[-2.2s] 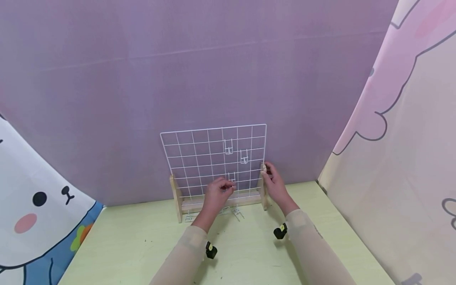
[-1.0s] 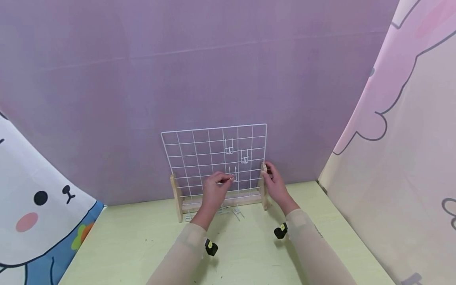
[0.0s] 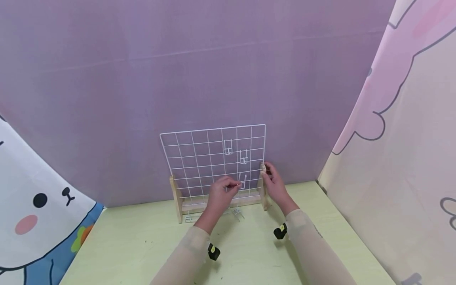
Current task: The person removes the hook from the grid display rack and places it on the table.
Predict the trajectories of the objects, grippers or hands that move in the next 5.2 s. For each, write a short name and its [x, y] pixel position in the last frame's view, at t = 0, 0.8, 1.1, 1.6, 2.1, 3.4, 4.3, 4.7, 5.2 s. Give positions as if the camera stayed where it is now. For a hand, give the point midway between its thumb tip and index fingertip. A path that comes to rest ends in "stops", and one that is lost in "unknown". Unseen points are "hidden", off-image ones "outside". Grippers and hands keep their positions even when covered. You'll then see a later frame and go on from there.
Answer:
white wire hook: [242, 183] [246, 188] [246, 190] [248, 192] [248, 195] [251, 200] [252, 203] [250, 207] [249, 209]
left hand: [239, 186] [243, 189] [244, 190] [244, 193] [244, 195] [245, 199] [246, 202] stops

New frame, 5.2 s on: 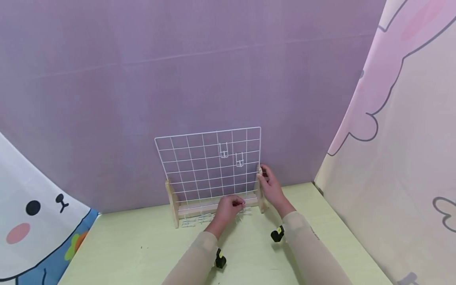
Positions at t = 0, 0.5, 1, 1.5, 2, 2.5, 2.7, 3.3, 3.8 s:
left hand: [243, 206] [243, 206] [244, 204] [243, 201] [237, 183] [223, 165] [222, 162] [224, 157] [225, 157]

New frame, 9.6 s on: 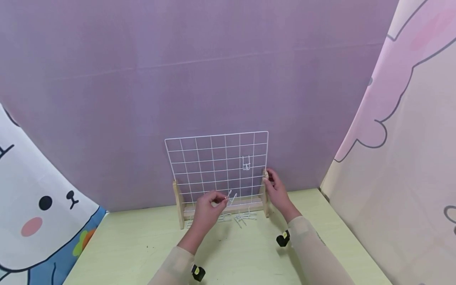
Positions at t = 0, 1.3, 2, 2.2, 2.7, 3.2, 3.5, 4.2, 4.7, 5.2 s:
white wire hook: [231, 199] [226, 214] [228, 222] [229, 223] stops
left hand: [226, 201] [220, 216] [223, 223] [224, 223] [225, 223] [226, 223] [226, 222] [226, 221] [225, 219] [225, 210]

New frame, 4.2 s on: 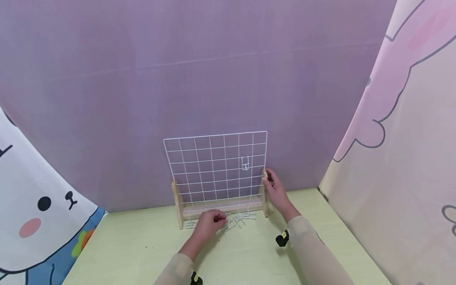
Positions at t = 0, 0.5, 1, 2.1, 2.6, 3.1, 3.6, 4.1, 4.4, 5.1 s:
left hand: [226, 221] [224, 219] [224, 210] [240, 178] [245, 171] [247, 170] [247, 171] [246, 170] [245, 170] [244, 166]

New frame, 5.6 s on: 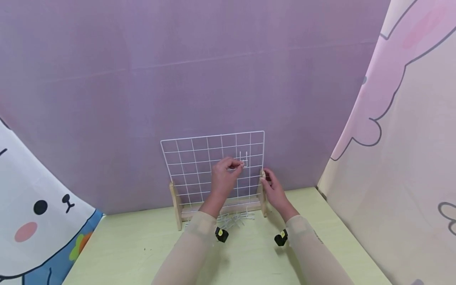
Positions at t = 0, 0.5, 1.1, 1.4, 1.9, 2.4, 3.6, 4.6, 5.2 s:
white wire hook: [244, 160] [241, 161] [232, 168] [229, 171] [225, 178] [221, 183] [214, 194] [211, 206] [211, 213]
left hand: [241, 164] [239, 166] [229, 173] [226, 176] [221, 182] [217, 187] [208, 199] [206, 209] [206, 215]

